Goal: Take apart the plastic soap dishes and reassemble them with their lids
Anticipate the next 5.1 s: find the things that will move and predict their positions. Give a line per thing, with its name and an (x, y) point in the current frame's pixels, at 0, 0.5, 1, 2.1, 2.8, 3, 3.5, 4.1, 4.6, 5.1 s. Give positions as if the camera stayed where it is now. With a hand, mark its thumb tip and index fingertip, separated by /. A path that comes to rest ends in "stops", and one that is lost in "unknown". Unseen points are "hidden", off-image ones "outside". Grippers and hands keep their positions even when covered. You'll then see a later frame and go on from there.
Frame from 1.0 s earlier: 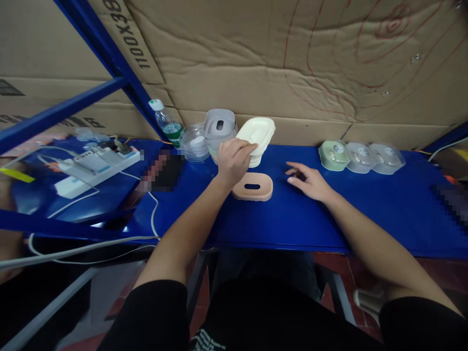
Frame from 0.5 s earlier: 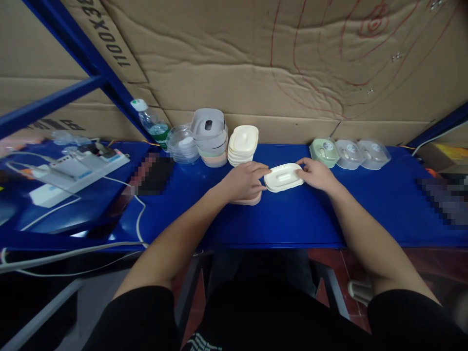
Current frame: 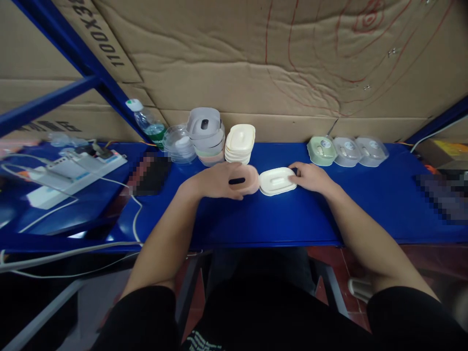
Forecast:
pink slotted soap tray: (239, 180) (268, 183) (267, 186) stops
cream soap dish base: (277, 180) (271, 192) (269, 195) (265, 196) (265, 196) (265, 195) (265, 195) (264, 195) (264, 195) hidden
clear soap dish lid: (179, 140) (179, 140) (179, 140) (180, 142) (175, 139) (171, 133) (156, 124) (176, 124) (263, 164) (264, 177)
left hand: (244, 198)/(246, 167) (277, 195)/(265, 163) (272, 203)/(265, 171) (185, 146)/(184, 145) (175, 131)/(169, 134) (164, 128)/(163, 132) (141, 124)/(145, 131) (143, 122)/(153, 133) (246, 150)/(252, 149) (259, 171)/(251, 173)
right hand: (289, 178)/(287, 171) (281, 168)/(281, 177) (276, 178)/(278, 183) (277, 179)/(278, 179) (277, 179)/(278, 179) (277, 180)/(278, 179) (277, 179)/(278, 178) (289, 165)/(289, 155) (279, 185)/(282, 154) (281, 190)/(277, 169)

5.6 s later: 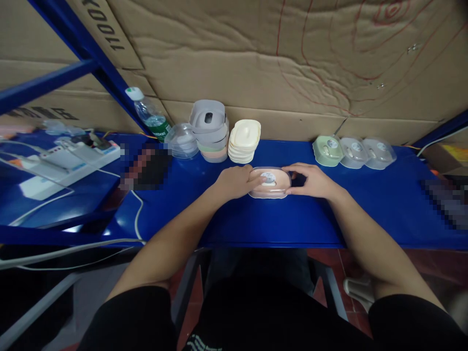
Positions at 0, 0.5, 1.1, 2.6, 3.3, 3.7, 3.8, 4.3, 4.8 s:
pink slotted soap tray: (269, 184) (271, 179) (297, 156) (308, 152) stops
clear soap dish lid: (269, 179) (271, 175) (297, 150) (309, 146) stops
cream soap dish base: (245, 134) (245, 134) (245, 134) (247, 136) (282, 156) (276, 174) (273, 184) stops
left hand: (265, 178)/(251, 180) (266, 177)/(254, 164) (267, 189)/(260, 170) (244, 155)/(241, 149) (260, 167)/(256, 164) (256, 167)/(249, 177) (256, 175)/(248, 184) (219, 137)/(215, 132) (204, 135)/(200, 132)
right hand: (285, 192)/(279, 170) (284, 189)/(280, 161) (295, 169)/(300, 152) (281, 186)/(279, 166) (291, 170)/(301, 139) (291, 167)/(303, 180) (286, 176)/(300, 186) (283, 182)/(297, 189) (283, 184)/(295, 188)

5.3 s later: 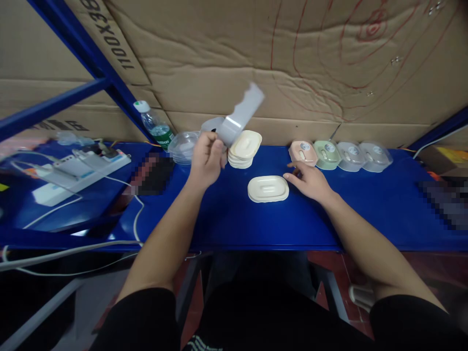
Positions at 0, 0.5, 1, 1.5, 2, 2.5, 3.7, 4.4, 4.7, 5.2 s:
cream soap dish base: (268, 188) (268, 188) (268, 188) (268, 200) (268, 200) (268, 199) hidden hidden hidden hidden
gray slotted soap tray: (240, 115) (276, 169) (269, 180) (269, 187) (268, 187) (267, 186) (270, 191) (268, 188) (268, 186) (263, 178)
clear soap dish lid: (184, 145) (184, 145) (184, 145) (184, 145) (184, 145) (188, 147) (269, 171) (266, 183) (265, 181) (260, 172)
left hand: (219, 139)/(219, 146) (256, 166)/(260, 164) (256, 177)/(258, 177) (259, 185)/(253, 183) (191, 141)/(186, 140) (191, 138)/(182, 144) (275, 185)/(258, 151) (267, 203)/(256, 174) (266, 202)/(257, 174) (267, 189)/(247, 176)
right hand: (284, 174)/(287, 167) (291, 165)/(300, 175) (281, 175)/(294, 188) (276, 181)/(294, 193) (278, 182)/(293, 191) (277, 184)/(290, 188) (290, 166)/(297, 178) (280, 174)/(293, 186) (279, 175)/(292, 187) (279, 182)/(279, 178)

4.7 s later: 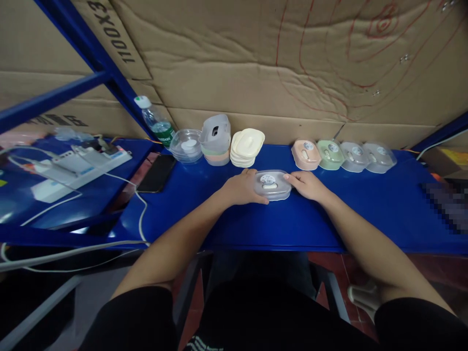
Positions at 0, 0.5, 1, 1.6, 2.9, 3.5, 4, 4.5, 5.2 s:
gray slotted soap tray: (271, 186) (266, 177) (272, 172) (283, 152) stops
clear soap dish lid: (270, 181) (265, 172) (273, 167) (283, 149) stops
cream soap dish base: (248, 142) (248, 142) (248, 142) (248, 142) (274, 152) (275, 168) (270, 187) (266, 194) (266, 193)
left hand: (268, 202)/(260, 174) (270, 189)/(249, 175) (268, 194)/(257, 183) (265, 192)/(260, 177) (254, 169)/(250, 163) (253, 163)/(250, 161) (255, 177)/(247, 181) (255, 180)/(244, 182) (220, 144)/(217, 141)
right hand: (283, 175)/(295, 187) (282, 182)/(282, 178) (284, 180)/(280, 169) (282, 185)/(278, 169) (290, 174)/(301, 144) (294, 171)/(298, 173) (284, 180)/(296, 188) (281, 189)/(295, 195) (281, 190)/(292, 195)

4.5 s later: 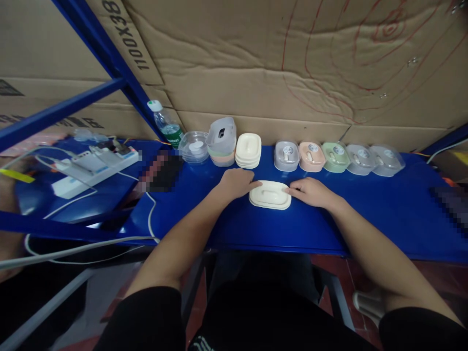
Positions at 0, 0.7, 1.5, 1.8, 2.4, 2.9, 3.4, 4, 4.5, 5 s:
cream soap dish base: (270, 195) (270, 194) (270, 195) (270, 195) (270, 195) (271, 206) (272, 204) (274, 198) stops
gray slotted soap tray: (222, 134) (222, 133) (280, 165) (281, 168) (274, 179) (271, 192) (272, 190) (274, 186) stops
left hand: (260, 181)/(249, 184) (226, 147)/(223, 143) (264, 167)/(256, 172) (263, 164)/(257, 174) (256, 177)/(260, 166) (258, 191)/(257, 184) (267, 199)/(259, 182) (268, 200)/(262, 176) (266, 202)/(266, 169) (265, 203)/(267, 169)
right hand: (285, 190)/(299, 197) (285, 192)/(297, 198) (300, 170)/(299, 162) (301, 168)/(302, 159) (290, 176)/(286, 171) (284, 186)/(279, 179) (286, 184)/(281, 176) (288, 179)/(286, 172) (287, 181)/(284, 174) (286, 184)/(284, 174)

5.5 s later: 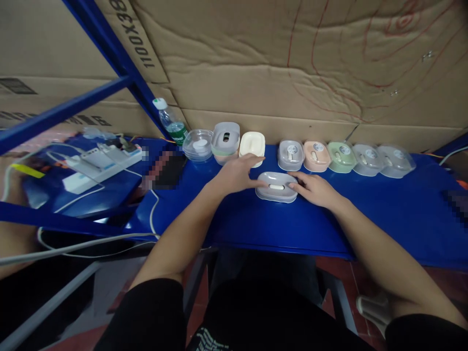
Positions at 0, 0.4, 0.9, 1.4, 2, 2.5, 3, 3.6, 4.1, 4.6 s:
clear soap dish lid: (198, 144) (200, 142) (199, 142) (215, 126) (278, 173) (280, 183) stops
left hand: (264, 182)/(262, 159) (202, 143)/(201, 140) (202, 144)/(200, 144) (199, 118)/(197, 125) (264, 159)/(263, 159) (273, 179)/(260, 182) (274, 179)/(260, 184) (271, 176)/(259, 184) stops
right hand: (289, 183)/(287, 174) (289, 185)/(287, 174) (289, 185)/(287, 174) (289, 183)/(289, 170) (290, 191)/(291, 160) (296, 198)/(290, 175) (295, 201)/(289, 175) (291, 202)/(284, 172) (287, 202)/(281, 171) (288, 203)/(281, 172)

